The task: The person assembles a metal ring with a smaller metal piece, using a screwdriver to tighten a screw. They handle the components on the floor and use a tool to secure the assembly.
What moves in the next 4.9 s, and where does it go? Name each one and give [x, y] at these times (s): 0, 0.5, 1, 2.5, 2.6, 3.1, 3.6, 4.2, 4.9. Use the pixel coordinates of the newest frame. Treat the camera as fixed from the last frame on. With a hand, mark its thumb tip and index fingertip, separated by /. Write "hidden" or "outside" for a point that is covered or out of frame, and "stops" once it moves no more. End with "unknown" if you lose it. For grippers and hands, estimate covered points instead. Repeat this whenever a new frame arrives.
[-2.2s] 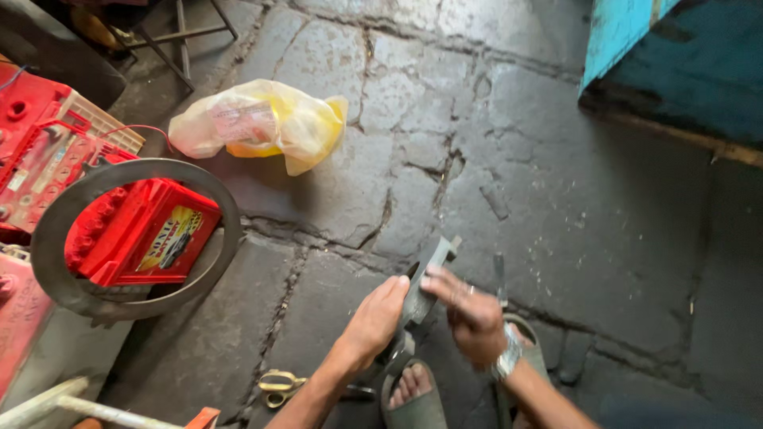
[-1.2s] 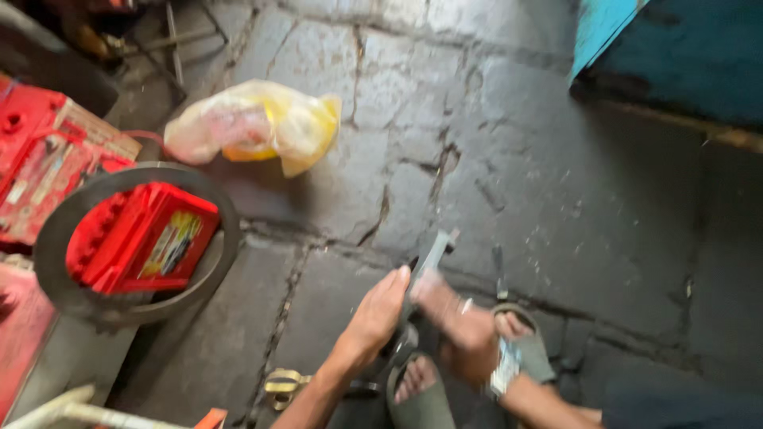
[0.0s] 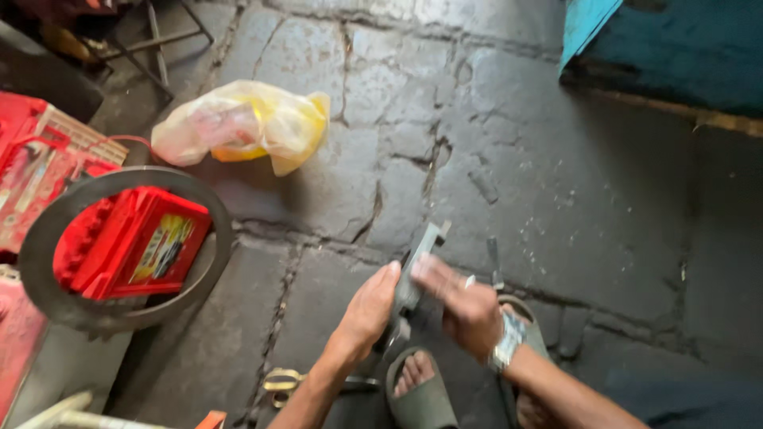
grey notched metal ring: [407, 290] [408, 282] [401, 291] [365, 277] [374, 272] [380, 247] [343, 247] [339, 247] [350, 245]
small piece of sandpaper: hidden hidden hidden [430, 239] [429, 231] [441, 253] hidden hidden hidden
left hand: [391, 270]/[411, 283] [393, 259]/[413, 265] [389, 254]/[418, 263] [372, 338]/[352, 307] [382, 327]/[350, 258] [379, 282]/[364, 238] [346, 276]/[323, 258] [339, 277]/[322, 253] [345, 277]/[327, 251]
right hand: [454, 305]/[420, 281] [449, 304]/[410, 281] [460, 313]/[414, 288] [436, 238]/[434, 233] [425, 230]/[422, 225] [433, 244]/[435, 229] [370, 256]/[359, 239] [365, 280]/[330, 270] [359, 276]/[336, 260]

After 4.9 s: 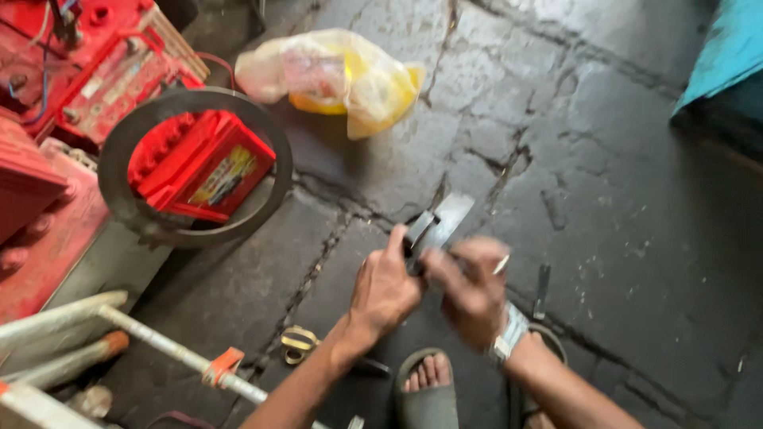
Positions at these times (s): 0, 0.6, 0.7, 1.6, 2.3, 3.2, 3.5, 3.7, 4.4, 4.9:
grey notched metal ring: [433, 231] [422, 234] [432, 226] [421, 234] [416, 253] [406, 264] [370, 284] [410, 277] [424, 289] [437, 285]
small piece of sandpaper: hidden hidden hidden [457, 243] [467, 244] [453, 271] hidden hidden hidden hidden
left hand: [421, 261]/[407, 230] [421, 261]/[403, 233] [417, 264]/[402, 237] [421, 268]/[399, 242] [414, 292]/[396, 262] [395, 313]/[377, 283] [378, 291]/[400, 260] [393, 260]/[413, 243] [431, 273]/[447, 262] [440, 297]/[451, 280]
right hand: [441, 265]/[428, 244] [445, 264]/[430, 247] [455, 254]/[440, 236] [435, 271]/[425, 243] [456, 257]/[439, 246] [442, 283]/[420, 263] [389, 306]/[378, 281] [408, 325]/[394, 295] [472, 280]/[458, 262] [495, 282]/[475, 263]

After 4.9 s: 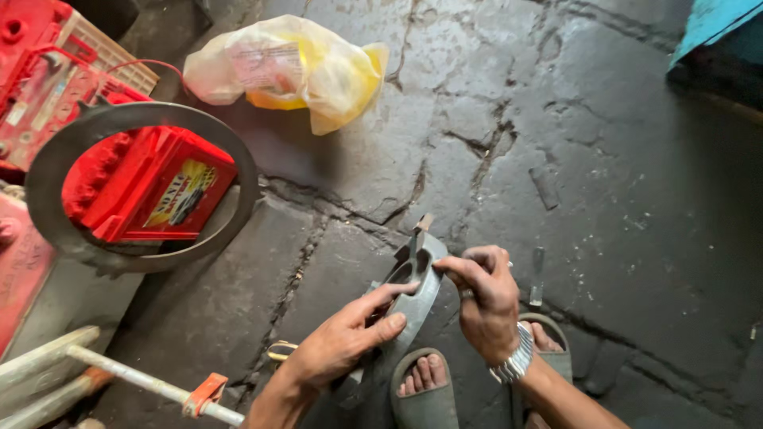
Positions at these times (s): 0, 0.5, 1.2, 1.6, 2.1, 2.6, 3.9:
grey notched metal ring: [401, 310] [397, 317] [394, 313] [390, 304] [372, 306] [373, 310] [371, 315]
small piece of sandpaper: hidden hidden hidden [465, 284] [484, 272] [476, 280] [450, 273]
left hand: [402, 327]/[417, 301] [401, 326]/[418, 300] [394, 317]/[412, 290] [390, 320]/[409, 295] [371, 308]/[395, 288] [374, 304]/[397, 285] [380, 300]/[403, 278]
right hand: [465, 298]/[440, 283] [459, 295]/[439, 284] [454, 294]/[431, 277] [456, 305]/[429, 285] [496, 272]/[487, 259] [486, 287]/[487, 258] [438, 292]/[439, 274]

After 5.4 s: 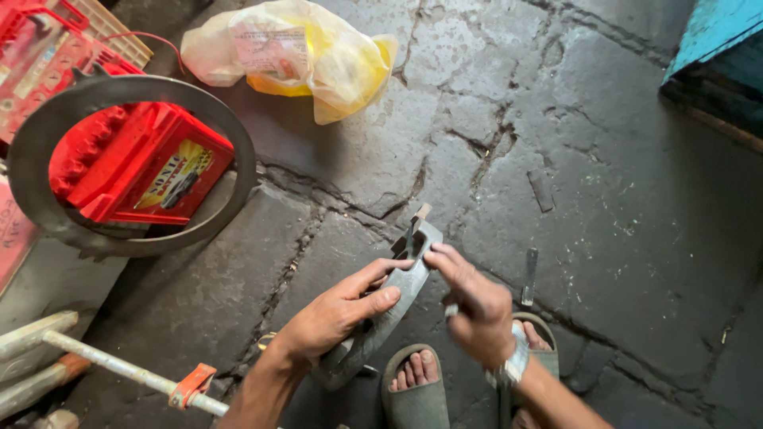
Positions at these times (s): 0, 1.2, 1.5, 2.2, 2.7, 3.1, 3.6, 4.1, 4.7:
grey notched metal ring: [387, 304] [390, 306] [402, 284] [402, 274] [405, 258] [420, 242] [419, 251] [421, 248] [423, 244]
small piece of sandpaper: hidden [446, 265] [459, 237] hidden hidden hidden hidden hidden hidden
left hand: [396, 295]/[415, 273] [389, 291]/[409, 273] [407, 326]/[398, 251] [395, 257]/[388, 227] [385, 247]/[380, 222] [412, 240]/[404, 217] [411, 244]/[404, 221] [414, 251]/[408, 227] [419, 247]/[412, 222]
right hand: [460, 304]/[430, 263] [457, 272]/[438, 246] [472, 247]/[459, 230] [385, 340]/[381, 328] [400, 352]/[372, 331] [402, 339]/[379, 318] [404, 339]/[379, 322] [405, 343]/[382, 317] [405, 327]/[388, 312]

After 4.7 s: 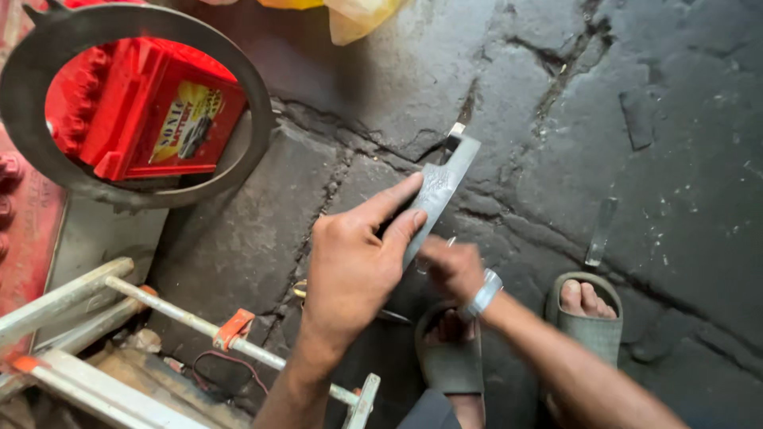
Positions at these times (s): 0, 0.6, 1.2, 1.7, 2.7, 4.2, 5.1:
grey notched metal ring: [427, 209] [432, 202] [397, 227] [435, 218] [491, 254] [505, 252] [482, 242]
small piece of sandpaper: hidden hidden hidden [446, 246] [557, 206] [542, 184] [527, 140]
left hand: [420, 215]/[414, 177] [417, 209]/[409, 175] [384, 212]/[378, 173] [412, 205]/[430, 170] [492, 269]/[491, 223] [475, 319]/[513, 227] [476, 290]/[489, 179]
right hand: [431, 273]/[411, 258] [441, 266]/[414, 242] [429, 256]/[400, 247] [457, 248]/[448, 242] [576, 201]/[564, 189] [559, 179]/[548, 168] [542, 134]/[530, 127]

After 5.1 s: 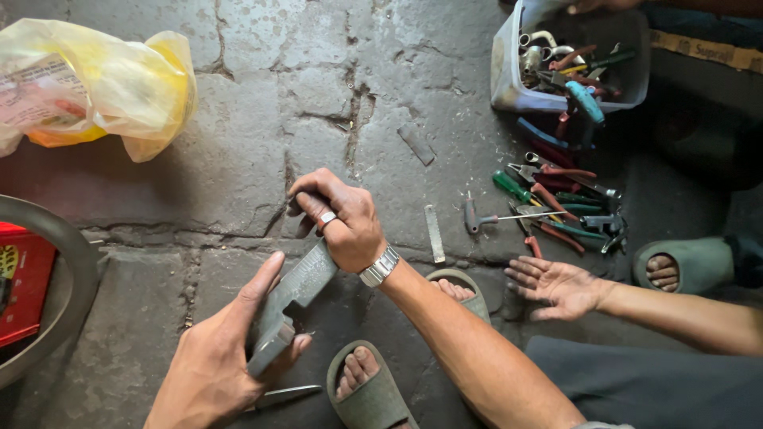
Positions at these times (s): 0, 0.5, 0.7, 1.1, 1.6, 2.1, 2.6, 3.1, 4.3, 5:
grey notched metal ring: [293, 298] [299, 274] [295, 269] [318, 276] [311, 282] [308, 276] [312, 277] [314, 277] [323, 273] [324, 271]
small piece of sandpaper: [297, 205] [370, 203] [389, 202] [430, 201] [407, 236] [397, 263] [393, 271] [388, 277] [385, 285] [381, 289]
teal T-handle tool: [584, 101] [584, 101] [569, 117] [496, 185] [465, 195] stops
left hand: [304, 340]/[273, 247] [296, 316]/[268, 253] [294, 315]/[265, 254] [317, 324]/[291, 258] [310, 327]/[284, 264] [311, 319]/[282, 254] [317, 320]/[287, 259] [318, 320]/[288, 261] [325, 318]/[295, 252] [326, 314]/[296, 253]
right hand: [305, 196]/[295, 195] [376, 165]/[367, 166] [518, 104]/[514, 104] [429, 193]/[427, 196] [411, 226]/[405, 230] [398, 254]/[394, 259] [394, 262]/[391, 267] [391, 268]/[386, 272] [382, 280]/[381, 279] [382, 283]/[378, 285]

